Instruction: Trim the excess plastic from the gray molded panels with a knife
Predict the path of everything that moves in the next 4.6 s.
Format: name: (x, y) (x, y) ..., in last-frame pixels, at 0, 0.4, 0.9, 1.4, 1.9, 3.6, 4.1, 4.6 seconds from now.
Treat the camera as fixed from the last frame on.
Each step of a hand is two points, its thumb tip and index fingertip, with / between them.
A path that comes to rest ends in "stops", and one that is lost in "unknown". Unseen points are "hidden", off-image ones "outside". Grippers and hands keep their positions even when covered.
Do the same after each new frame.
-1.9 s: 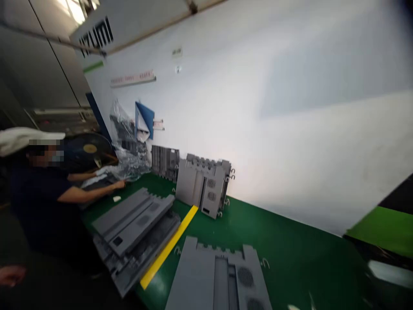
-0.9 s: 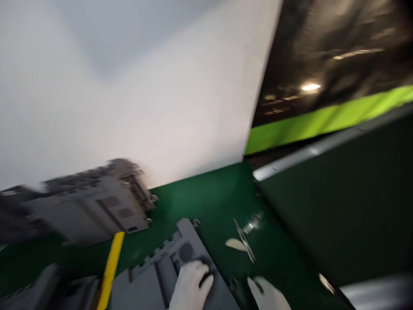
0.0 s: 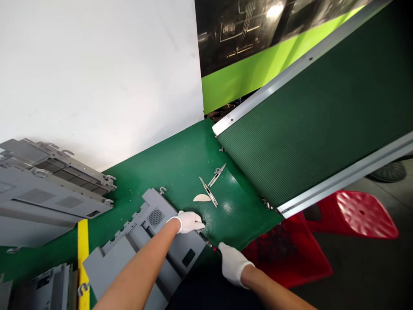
gray molded plastic panel: (147, 254) (149, 255) (150, 258) (150, 259) (151, 261) (149, 262) (152, 268) (155, 272)
black and red cutting pliers: (212, 246) (210, 243) (209, 242) (210, 239) (209, 240) hidden (237, 248) (189, 226)
small gray plastic hook tab: (163, 189) (163, 189) (163, 189) (163, 189) (163, 189) (163, 189) (171, 198) (178, 205)
left hand: (204, 226)/(197, 231) (205, 224)/(197, 230) (205, 224)/(197, 230) (205, 224)/(198, 230) (205, 225)/(198, 230) (217, 210)/(216, 216) unknown
right hand: (228, 262)/(220, 255) (224, 258)/(217, 249) (212, 248)/(215, 249) (209, 240)/(215, 248) (211, 248)/(209, 243) unknown

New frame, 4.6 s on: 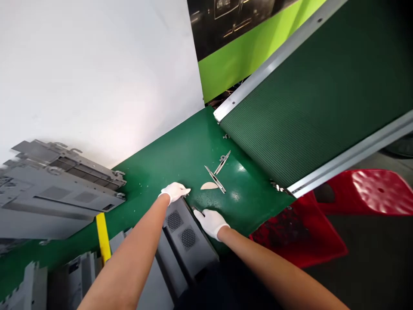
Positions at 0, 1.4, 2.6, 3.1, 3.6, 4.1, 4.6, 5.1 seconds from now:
gray molded plastic panel: (169, 254) (166, 261) (166, 221) (166, 227) (165, 232) (167, 230) (153, 235) (145, 241)
black and red cutting pliers: (197, 212) (187, 206) (250, 224) (247, 220) (224, 219) (218, 212) hidden hidden
left hand: (191, 190)/(186, 195) (188, 190)/(185, 196) (183, 250)/(187, 236) unknown
right hand: (197, 210)/(202, 221) (184, 204)/(192, 212) (251, 223)/(248, 240) (247, 211)/(244, 226) (225, 220)/(233, 232) (215, 214)/(223, 222) (201, 218)/(201, 214) (211, 221)/(216, 225)

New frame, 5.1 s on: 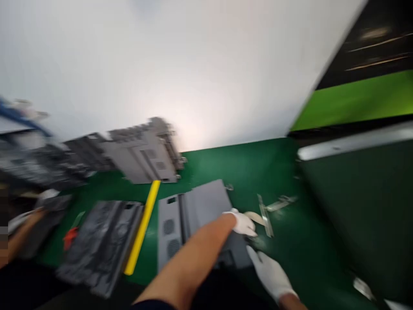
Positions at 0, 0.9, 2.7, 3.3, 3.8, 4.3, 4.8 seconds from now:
gray molded plastic panel: (199, 224) (213, 224) (213, 229) (218, 219) (228, 240) (213, 235) (213, 231)
black and red cutting pliers: hidden (256, 242) (254, 238) (293, 288) (277, 266) (235, 213) (234, 212)
small gray plastic hook tab: hidden (250, 232) (250, 228) outside hidden hidden hidden
small gray plastic hook tab: (229, 187) (229, 187) (229, 187) (229, 187) (231, 195) (234, 203) (233, 203)
left hand: (260, 238)/(249, 239) (261, 231)/(252, 232) (261, 232)/(255, 232) (307, 234)/(299, 225) (251, 205)/(239, 203) (241, 203)/(234, 205) (241, 202)/(234, 205)
right hand: (247, 249)/(249, 256) (255, 242)/(259, 257) (252, 238)/(258, 252) (295, 286)/(285, 305) (276, 265)/(274, 280) (234, 214)/(234, 225) (232, 211)/(232, 223)

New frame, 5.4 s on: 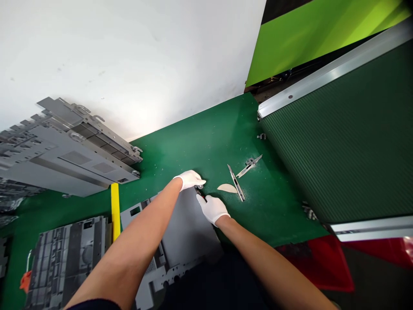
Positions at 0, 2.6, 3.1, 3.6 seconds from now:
black and red cutting pliers: (202, 195) hidden (290, 255) (268, 204)
left hand: (206, 184)/(201, 188) (254, 197)/(249, 201) unknown
right hand: (199, 196)/(204, 204) (277, 219)/(272, 237) (312, 270)/(300, 282) (239, 189)/(243, 187)

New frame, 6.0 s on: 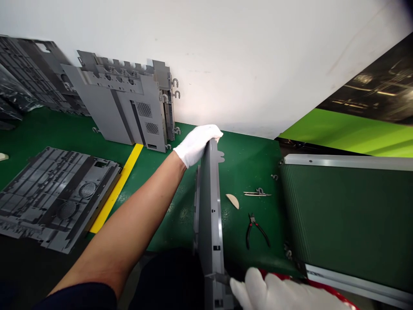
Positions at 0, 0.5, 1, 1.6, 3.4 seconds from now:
gray molded plastic panel: (210, 224) (211, 225) (210, 222) (211, 209) hidden
silver metal knife: hidden hidden (251, 210) (221, 144) (270, 246)
left hand: (223, 134)/(214, 141) (223, 134)/(215, 142) (227, 138)/(224, 139) (221, 119)/(222, 139) unknown

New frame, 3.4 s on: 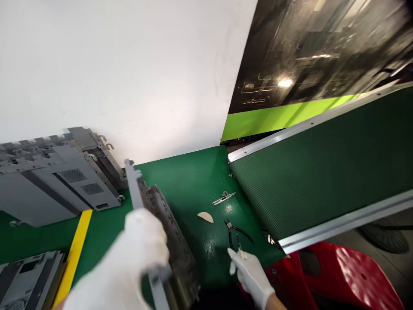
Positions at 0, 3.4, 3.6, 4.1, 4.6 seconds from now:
gray molded plastic panel: hidden (173, 271) (173, 271) (175, 270) (167, 260)
silver metal knife: (241, 252) hidden hidden hidden (186, 254)

